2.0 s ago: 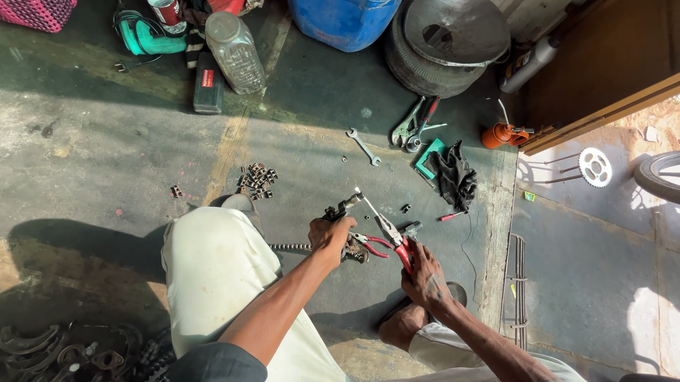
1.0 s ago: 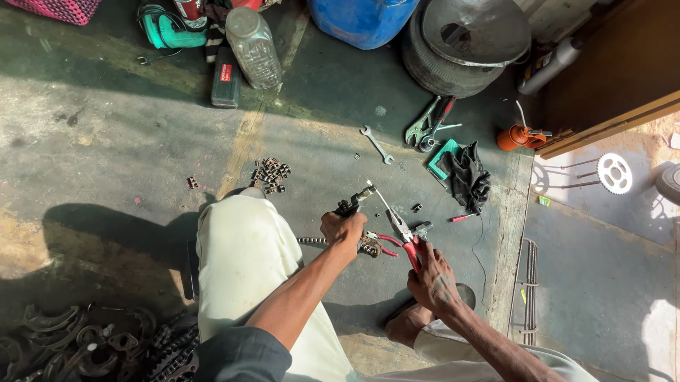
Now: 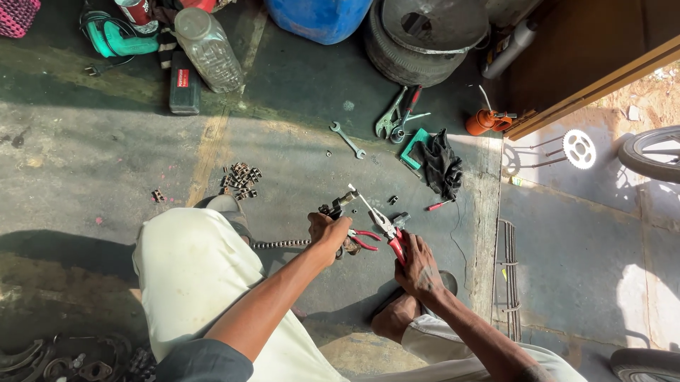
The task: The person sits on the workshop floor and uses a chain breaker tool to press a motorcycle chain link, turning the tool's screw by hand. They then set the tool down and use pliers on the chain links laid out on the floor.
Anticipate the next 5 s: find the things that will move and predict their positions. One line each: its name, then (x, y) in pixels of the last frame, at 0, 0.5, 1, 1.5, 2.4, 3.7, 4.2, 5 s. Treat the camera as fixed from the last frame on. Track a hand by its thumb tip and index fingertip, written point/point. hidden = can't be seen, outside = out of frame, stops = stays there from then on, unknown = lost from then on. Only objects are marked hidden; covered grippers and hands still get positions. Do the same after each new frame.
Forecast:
metal chain breaker tool: (338, 205) (325, 210) (336, 197) (337, 194) (366, 219) (383, 243) (380, 235) (383, 239)
large red-handled combination pliers: (392, 237) (388, 230) (396, 234) (393, 268) (387, 277) stops
motorcycle chain: (291, 243) (282, 242) (287, 240) (288, 238) (303, 243) stops
left hand: (347, 218)/(331, 221) (338, 229)/(319, 227) (349, 205)/(324, 204) (349, 204)/(321, 199) (369, 228)/(344, 205) (381, 256)/(374, 229) (389, 248)/(373, 222) (391, 255)/(377, 229)
right hand: (400, 262)/(405, 232) (397, 255)/(401, 221) (385, 249)/(392, 227) (378, 274)/(380, 280) (396, 218)/(383, 252) (397, 221)/(395, 230) (409, 225)/(398, 230) (394, 221)/(392, 241)

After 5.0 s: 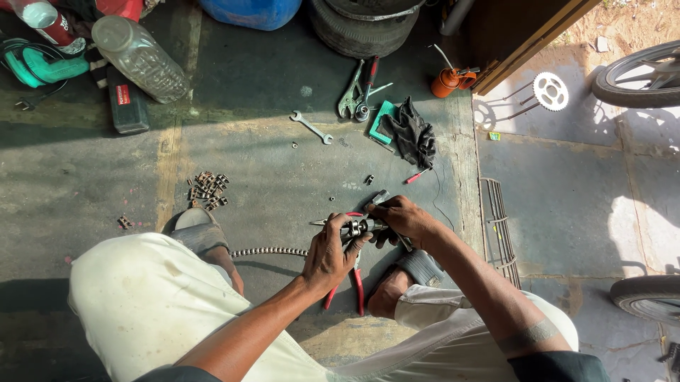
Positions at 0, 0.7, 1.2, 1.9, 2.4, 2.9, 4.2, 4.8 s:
metal chain breaker tool: (359, 227) (348, 226) (351, 234) (357, 240) (364, 243) (338, 209) (335, 197) (318, 163)
left hand: (369, 242)/(349, 219) (359, 232)/(341, 201) (374, 244)/(345, 241) (380, 253)/(344, 239) (378, 249)/(353, 232) (356, 211)/(360, 203) (358, 199)/(344, 218) (343, 160)/(326, 162)
right hand: (367, 206)/(370, 227) (368, 195)/(374, 222) (364, 204)/(369, 226) (360, 200)/(375, 228) (362, 202)/(376, 231) (387, 226)/(362, 197) (382, 192)/(356, 184) (361, 147)/(340, 149)

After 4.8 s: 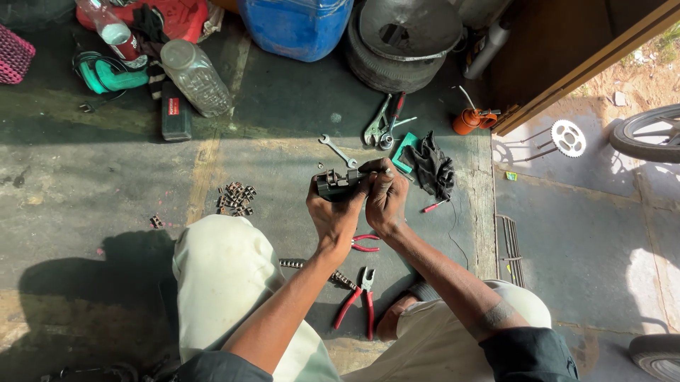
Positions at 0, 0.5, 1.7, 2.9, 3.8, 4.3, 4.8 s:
metal chain breaker tool: (345, 183) (350, 172) (360, 177) (371, 207) (388, 233) (389, 242) (383, 240)
motorcycle chain: (295, 263) (304, 266) (341, 292) (297, 263) (312, 263) (306, 264) (304, 264)
left hand: (370, 181)/(353, 182) (374, 175)/(352, 171) (330, 190)/(352, 179) (378, 215)/(361, 195) (406, 241)/(385, 224) (411, 256)/(388, 235) (412, 251)/(371, 232)
right hand: (387, 171)/(365, 171) (396, 172)/(374, 163) (407, 177)/(385, 170) (428, 168)/(393, 185) (395, 206)/(402, 225) (385, 204)/(398, 226) (378, 200)/(393, 220)

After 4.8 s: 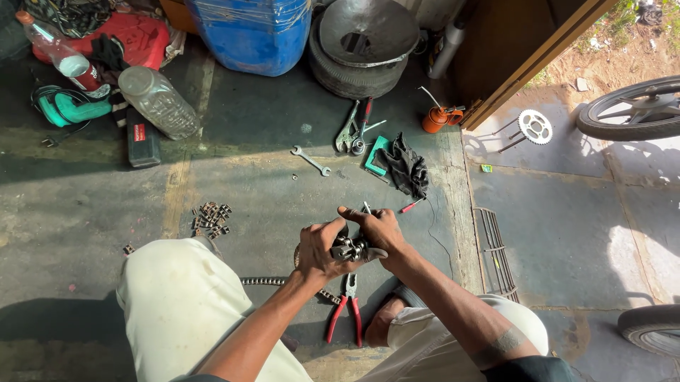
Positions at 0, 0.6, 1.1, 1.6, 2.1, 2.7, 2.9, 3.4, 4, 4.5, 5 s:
metal chain breaker tool: (351, 248) (343, 235) (336, 216) (342, 196) (341, 191) (334, 178) (328, 191) (329, 223) (330, 216) stops
motorcycle chain: (272, 280) (319, 291) (313, 288) (313, 286) (321, 288) (325, 295) (320, 302) (308, 293) (310, 286) (305, 289) (302, 287)
left hand: (379, 257)/(339, 241) (357, 243)/(332, 233) (354, 204)/(327, 217) (346, 178)/(321, 198) (334, 172)/(323, 198) (308, 158)/(326, 196) (300, 160)/(319, 193) (304, 193)/(321, 213) (301, 186)/(316, 221) (296, 187)/(292, 225) (296, 180)/(294, 221)
right hand: (343, 209)/(360, 228) (343, 206)/(361, 220) (347, 201)/(349, 205) (347, 179)/(347, 182) (351, 172)/(355, 181) (349, 140)/(359, 162) (331, 188)/(351, 181) (347, 244)/(357, 215) (347, 233)/(358, 208) stops

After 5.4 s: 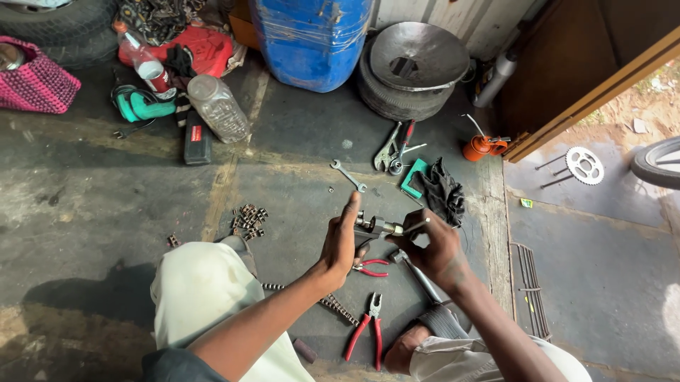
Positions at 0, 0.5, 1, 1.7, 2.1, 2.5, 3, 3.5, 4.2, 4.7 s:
metal chain breaker tool: (377, 227) (384, 257) (382, 262) (389, 271) (383, 262) (382, 260) (378, 252) (374, 243) (369, 232) (376, 239)
motorcycle chain: (335, 305) (289, 281) (292, 277) (297, 275) (288, 277) (285, 278) (339, 297) (340, 295) (331, 298) (295, 281)
left hand: (351, 192)/(346, 234) (372, 246)/(365, 255) (366, 254)/(368, 261) (373, 270)/(371, 268) (366, 255)/(363, 261) (366, 251)/(362, 257) (362, 237)/(358, 250) (357, 222)/(355, 238) (349, 203)/(348, 220) (349, 211)/(354, 245)
right hand: (394, 240)/(408, 227) (423, 240)/(396, 267) (402, 242)/(389, 253) (400, 229)/(395, 250) (394, 232)/(389, 257) (404, 240)/(386, 252) (389, 259)/(383, 247) (386, 261)/(383, 239) (381, 244)/(379, 223) (395, 214)/(387, 234)

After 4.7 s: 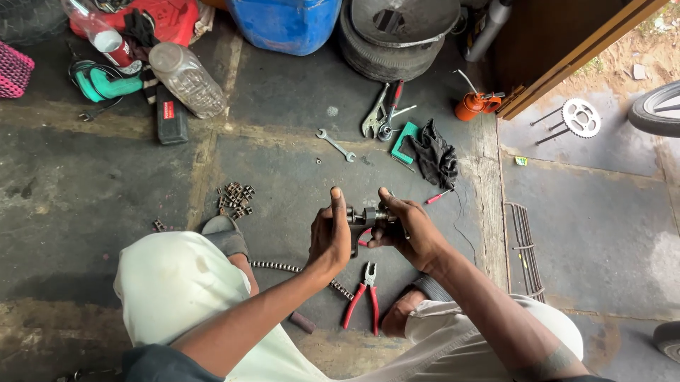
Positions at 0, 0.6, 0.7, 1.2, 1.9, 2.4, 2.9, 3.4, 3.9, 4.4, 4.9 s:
metal chain breaker tool: (367, 218) (370, 236) (374, 238) (363, 214) (367, 178) (379, 186) (384, 166) (382, 154) (385, 143) (367, 152) (349, 160)
motorcycle chain: (287, 267) (286, 272) (286, 274) (327, 285) (327, 284) (333, 285) (333, 282) (332, 282) (348, 292) (346, 286) (328, 312)
left hand: (336, 192)/(346, 226) (350, 218)/(369, 220) (367, 232)/(373, 225) (350, 189)/(345, 216) (356, 157)/(349, 191) (386, 190)/(378, 176) (382, 143)/(386, 141) (370, 134)/(372, 160) (372, 119)/(371, 140) (342, 120)/(358, 160) (307, 144)/(356, 172)
right hand: (385, 190)/(378, 212) (378, 208)/(371, 222) (375, 195)/(380, 229) (371, 200)/(369, 213) (384, 166)/(382, 177) (380, 154)/(393, 169) (388, 142)/(400, 162) (387, 124)/(401, 147) (401, 114)/(415, 132) (385, 93)/(398, 112) (358, 113)/(374, 134)

